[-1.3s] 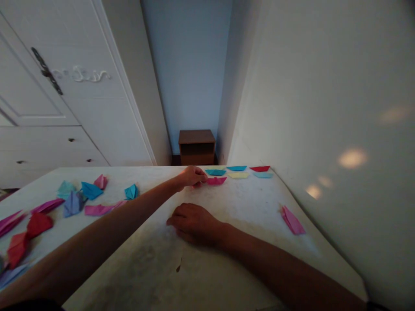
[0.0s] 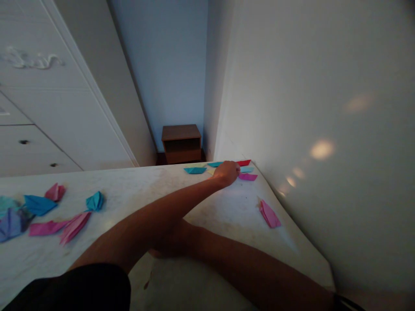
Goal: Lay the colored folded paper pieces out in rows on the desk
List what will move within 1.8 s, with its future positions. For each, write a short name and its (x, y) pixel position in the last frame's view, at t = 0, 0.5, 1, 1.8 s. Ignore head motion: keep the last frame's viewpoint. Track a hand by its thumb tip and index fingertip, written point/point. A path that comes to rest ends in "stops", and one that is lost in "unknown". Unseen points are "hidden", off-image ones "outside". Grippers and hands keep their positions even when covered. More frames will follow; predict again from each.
left hand: (238, 173)/(239, 175) (245, 179)/(240, 176) (236, 174)/(232, 173) (85, 266)/(76, 279)

